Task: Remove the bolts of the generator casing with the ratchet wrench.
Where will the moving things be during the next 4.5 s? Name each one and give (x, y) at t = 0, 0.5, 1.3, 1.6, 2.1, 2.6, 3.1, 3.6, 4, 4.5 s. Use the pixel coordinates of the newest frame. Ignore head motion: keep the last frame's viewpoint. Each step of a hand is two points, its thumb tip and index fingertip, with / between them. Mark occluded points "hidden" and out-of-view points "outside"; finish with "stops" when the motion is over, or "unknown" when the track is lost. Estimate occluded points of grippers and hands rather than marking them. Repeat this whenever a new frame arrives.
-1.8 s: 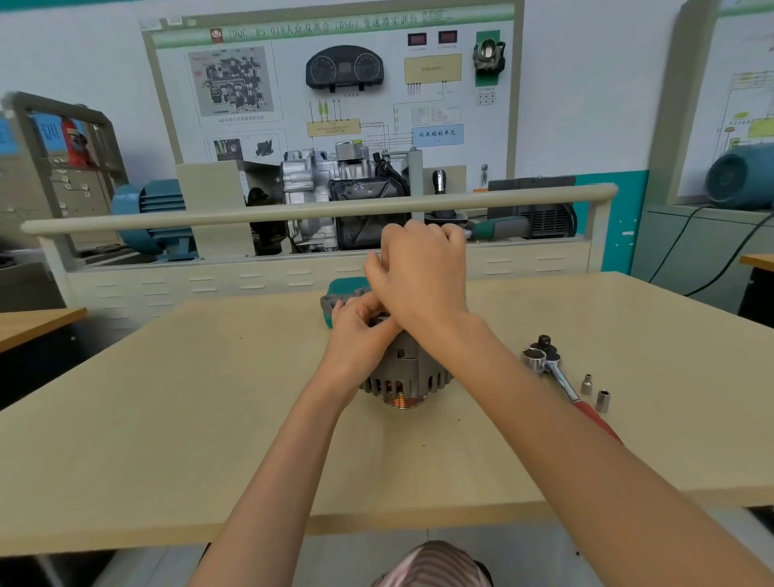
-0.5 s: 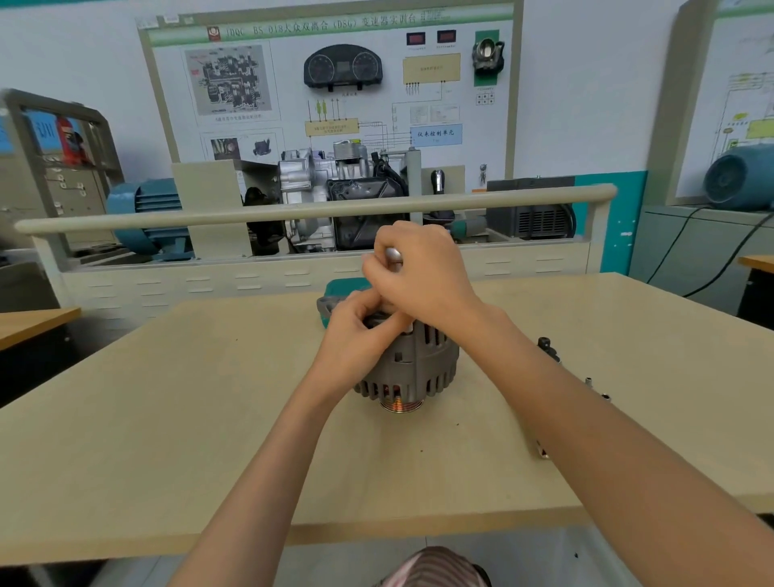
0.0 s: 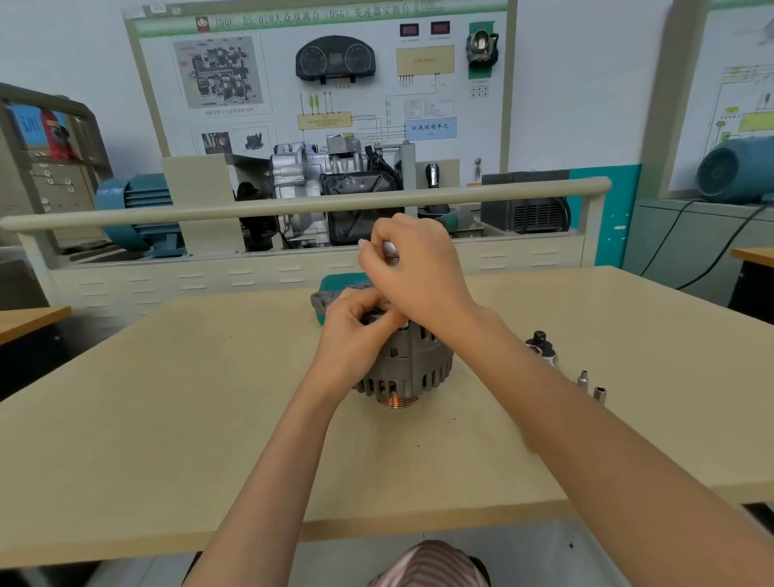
ratchet wrench with green-grey handle and socket extension: (421, 235) (455, 222) (466, 229) (401, 244) (475, 232) (399, 245) (469, 231) (470, 231) (485, 240) (399, 243)
right hand: (364, 239)/(379, 260) (359, 237)/(371, 256) (369, 232)/(378, 248) (364, 232)/(388, 263) (378, 225)/(389, 242) (370, 240)/(390, 266) (373, 231)/(385, 248) (377, 232)/(385, 248) (396, 235)/(394, 248) (360, 233)/(379, 267)

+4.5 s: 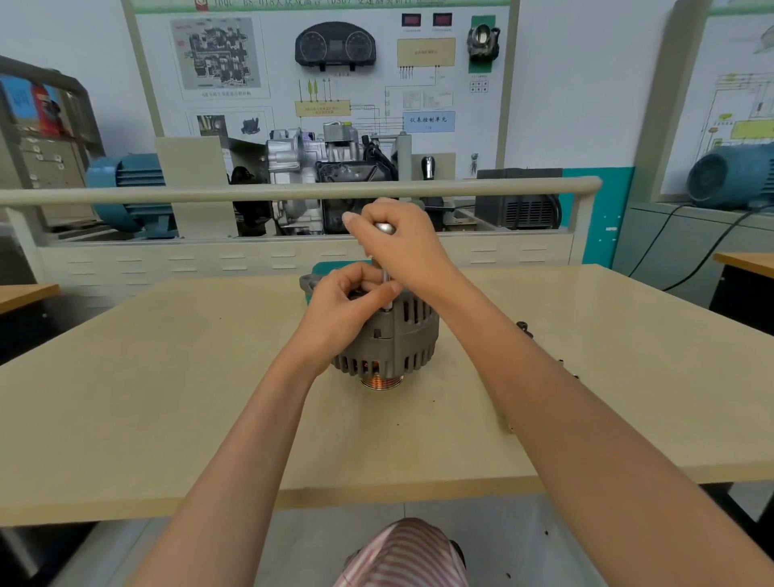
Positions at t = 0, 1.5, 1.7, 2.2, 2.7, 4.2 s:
ratchet wrench with green-grey handle and socket extension: (386, 228) (448, 215) (391, 229) (450, 218) (394, 227) (387, 238)
left hand: (396, 281)/(400, 286) (380, 292)/(391, 297) (394, 279)/(408, 281) (384, 290)/(392, 292) (397, 281)/(409, 284) (394, 283)/(397, 287)
right hand: (349, 215)/(366, 250) (353, 222)/(360, 235) (359, 212)/(366, 250) (364, 223)/(372, 231) (360, 215)/(366, 241) (381, 198)/(375, 237)

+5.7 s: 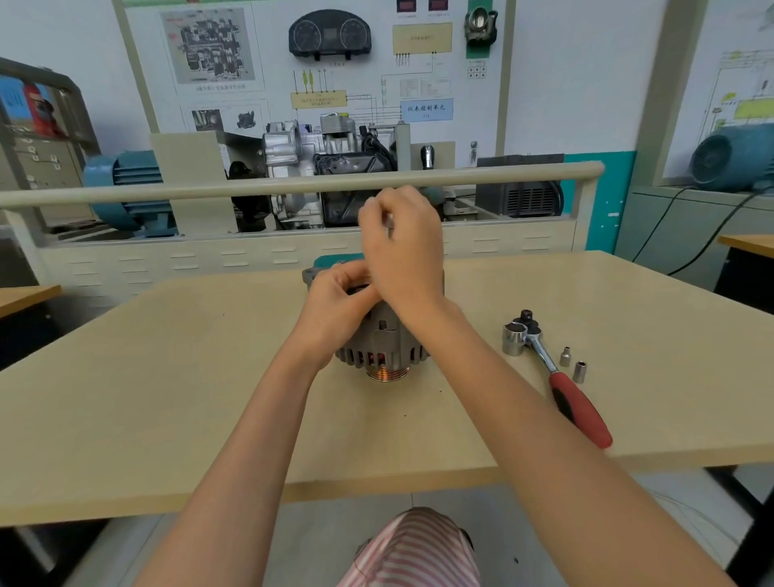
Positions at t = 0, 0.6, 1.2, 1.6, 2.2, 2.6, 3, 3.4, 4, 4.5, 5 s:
ratchet wrench with green-grey handle and socket extension: (392, 224) (399, 223) (450, 210) (397, 219) (394, 232) (393, 224) (400, 221) (421, 206) (399, 219) (425, 205) (385, 220)
left hand: (389, 284)/(405, 287) (399, 275)/(413, 262) (386, 286)/(406, 298) (398, 276)/(412, 260) (398, 274)/(419, 265) (392, 278)/(416, 282) (396, 276)/(417, 268) (392, 276)/(417, 268) (394, 276)/(412, 263) (388, 283)/(408, 291) (395, 274)/(418, 263)
right hand: (374, 203)/(373, 231) (384, 194)/(387, 227) (369, 205)/(371, 227) (406, 167)/(379, 224) (381, 190)/(375, 234) (376, 212)/(373, 229) (386, 177)/(386, 229) (376, 198)/(370, 237) (392, 167)/(387, 224) (364, 208)/(367, 223) (368, 188)/(370, 229)

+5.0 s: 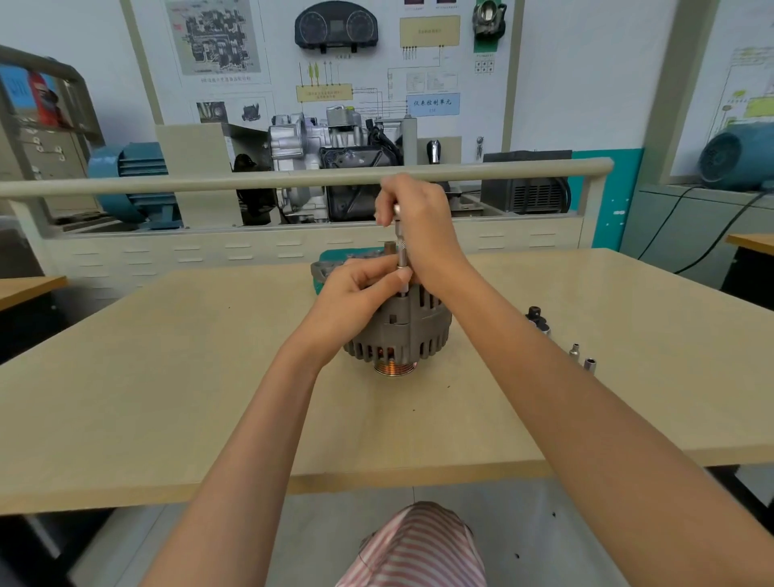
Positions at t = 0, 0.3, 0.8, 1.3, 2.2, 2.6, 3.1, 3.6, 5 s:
ratchet wrench with green-grey handle and socket extension: (398, 213) (400, 213) (430, 198) (475, 208) (466, 201) (408, 216) (472, 207) (412, 211) (436, 197)
left hand: (407, 267)/(430, 257) (403, 273)/(424, 280) (408, 265)/(432, 261) (392, 283)/(413, 300) (386, 284)/(408, 292) (412, 269)/(425, 258) (397, 283)/(421, 293) (413, 268)/(423, 261) (406, 269)/(421, 266)
right hand: (381, 180)/(383, 222) (379, 194)/(375, 225) (374, 191)/(383, 232) (385, 220)/(393, 214) (376, 209)/(381, 219) (393, 178)/(398, 219) (384, 210)/(390, 218) (407, 171)/(397, 219) (382, 178)/(392, 225)

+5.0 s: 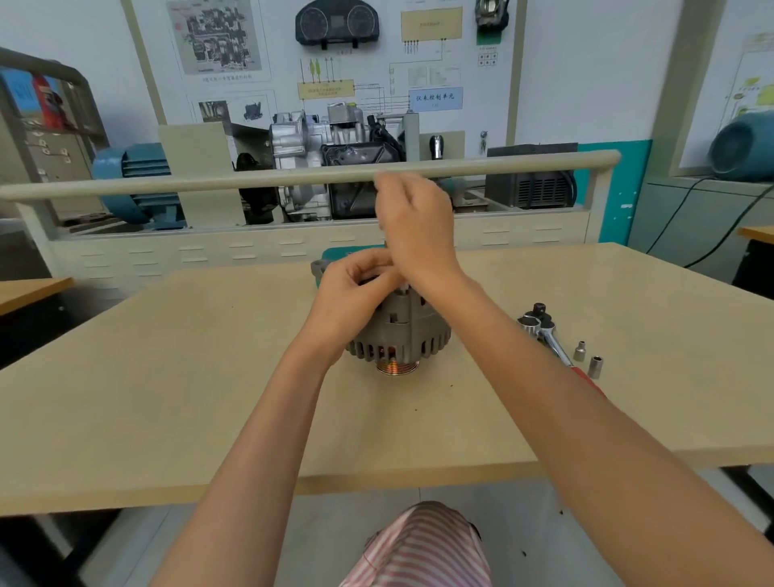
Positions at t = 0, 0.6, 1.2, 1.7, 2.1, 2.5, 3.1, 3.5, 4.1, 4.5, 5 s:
ratchet wrench with green-grey handle and socket extension: (435, 194) (434, 194) (375, 204) (461, 192) (376, 201) (470, 197) (376, 202) (466, 197) (371, 204) (463, 200) (398, 210)
left hand: (406, 268)/(421, 264) (396, 276)/(404, 274) (409, 264)/(415, 260) (401, 274)/(410, 273) (409, 264)/(417, 261) (389, 279)/(401, 278) (409, 259)/(422, 257) (395, 276)/(404, 278) (409, 264)/(417, 261) (393, 280)/(400, 286) (408, 266)/(420, 258)
right hand: (380, 176)/(390, 223) (380, 191)/(377, 225) (396, 162)/(417, 207) (379, 187)/(379, 222) (409, 158)/(411, 212) (385, 212)/(391, 214) (394, 162)/(405, 205) (374, 198)/(383, 212) (398, 161)/(406, 209) (377, 189)/(377, 217) (402, 167)/(393, 216)

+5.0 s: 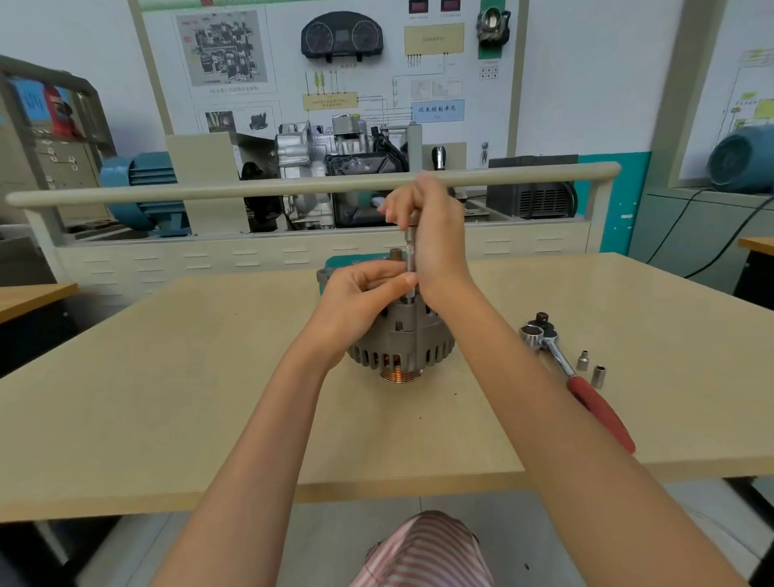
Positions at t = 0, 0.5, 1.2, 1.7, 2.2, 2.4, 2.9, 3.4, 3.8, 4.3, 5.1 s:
ratchet wrench with green-grey handle and socket extension: (405, 220) (403, 218) (458, 199) (387, 208) (413, 208) (375, 213) (454, 198) (389, 206) (404, 212) (407, 214) (380, 210)
left hand: (414, 274)/(426, 268) (412, 272)/(426, 267) (393, 290)/(411, 305) (412, 273)/(422, 269) (414, 274)/(426, 274) (411, 271)/(423, 270) (401, 284)/(419, 294) (410, 276)/(422, 272) (412, 272)/(424, 266) (411, 279)/(423, 273) (412, 274)/(420, 272)
right hand: (409, 179)/(401, 226) (391, 178)/(398, 223) (378, 199)/(377, 233) (405, 181)/(403, 217) (385, 186)/(399, 227) (402, 177)/(415, 217) (384, 199)/(388, 234) (396, 185)/(388, 231) (392, 183)/(400, 225) (400, 187)/(386, 234) (405, 182)/(401, 226)

